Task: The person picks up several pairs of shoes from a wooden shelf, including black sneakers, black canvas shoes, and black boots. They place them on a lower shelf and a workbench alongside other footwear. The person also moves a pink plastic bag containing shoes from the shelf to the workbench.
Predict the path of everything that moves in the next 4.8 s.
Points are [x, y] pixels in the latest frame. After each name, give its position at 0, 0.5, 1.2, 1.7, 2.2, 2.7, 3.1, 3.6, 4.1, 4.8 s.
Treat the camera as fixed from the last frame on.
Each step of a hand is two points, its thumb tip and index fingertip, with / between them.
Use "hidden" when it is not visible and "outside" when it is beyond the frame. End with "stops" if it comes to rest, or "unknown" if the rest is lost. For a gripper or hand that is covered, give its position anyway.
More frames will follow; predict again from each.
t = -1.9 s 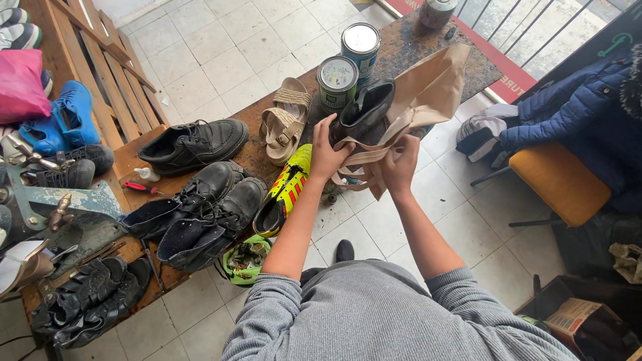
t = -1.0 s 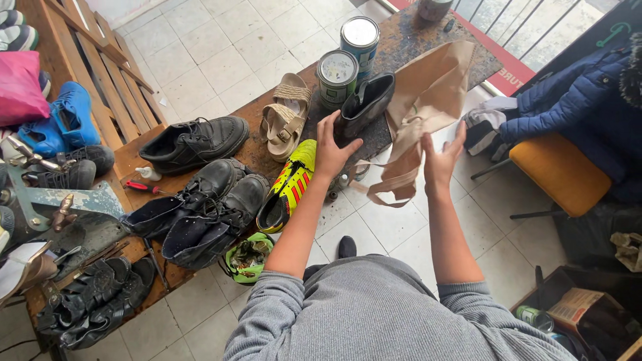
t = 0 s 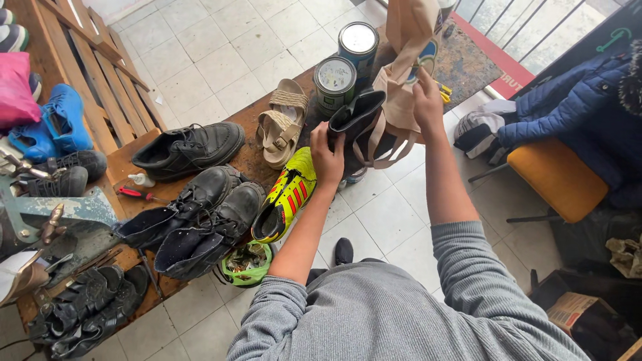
beige tote bag: [406, 65] [403, 92] [403, 92] hidden hidden hidden hidden hidden hidden hidden
left hand: [342, 133]/[332, 124] [338, 147]/[310, 125] [173, 317]/[160, 309] outside outside outside outside outside outside outside
right hand: [416, 84]/[420, 66] [386, 105]/[394, 83] [175, 265]/[162, 248] outside outside outside outside outside outside outside

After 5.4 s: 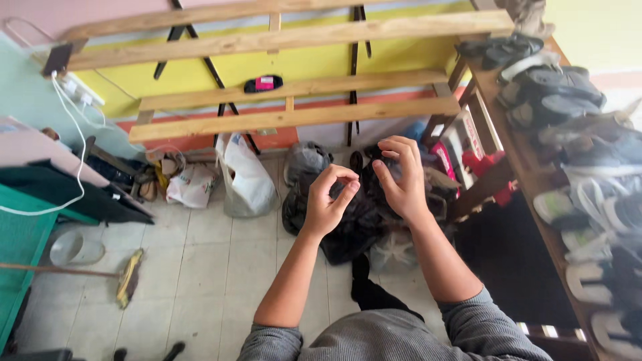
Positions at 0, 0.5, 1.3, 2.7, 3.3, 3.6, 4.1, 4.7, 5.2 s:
black leather ankle boot: hidden outside outside outside outside outside [352, 33] [609, 196] outside
pair of black wedge shoes: hidden outside outside outside outside outside [425, 50] outside outside
left hand: [358, 181]/[357, 178] [336, 21]/[333, 17] outside outside outside [344, 46]/[299, 18] [379, 112]/[343, 75] [546, 290]/[540, 212] outside
right hand: [375, 160]/[381, 144] outside outside outside outside [392, 6]/outside [415, 125]/[445, 121] outside outside

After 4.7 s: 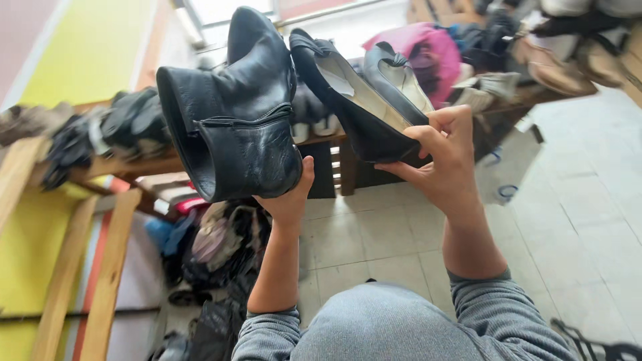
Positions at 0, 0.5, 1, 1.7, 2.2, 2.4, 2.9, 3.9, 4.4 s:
black leather ankle boot: [241, 115] [425, 64] [582, 31] outside outside outside outside outside outside
pair of black wedge shoes: [361, 98] [562, 81] outside outside outside outside outside outside outside
left hand: [313, 160]/[252, 155] [453, 133]/[406, 97] [565, 101]/[536, 52] outside outside outside outside outside outside
right hand: [379, 159]/[404, 138] [539, 137]/[586, 128] outside outside outside outside outside outside outside

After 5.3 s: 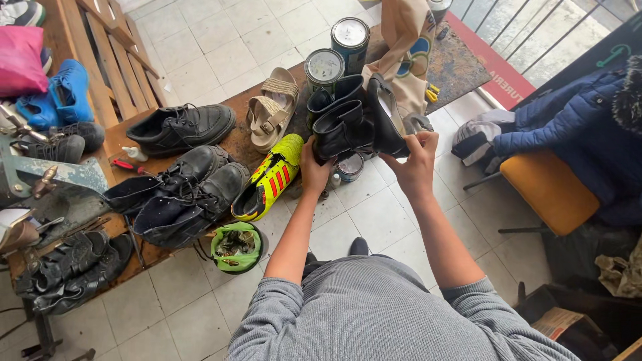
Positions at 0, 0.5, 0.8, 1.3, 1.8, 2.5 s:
pair of black wedge shoes: [396, 118] [399, 114] [411, 111] [475, 66] [471, 59] [466, 64]
left hand: [335, 154]/[314, 133] [345, 147]/[310, 127] [348, 143]/[310, 127] [404, 131]/[404, 116] [435, 127]/[433, 113] [433, 127]/[432, 113]
right hand: [381, 152]/[402, 144] [387, 148]/[406, 139] [397, 144]/[419, 138] [446, 104]/[463, 99] [440, 91]/[455, 79] [445, 95]/[459, 64]

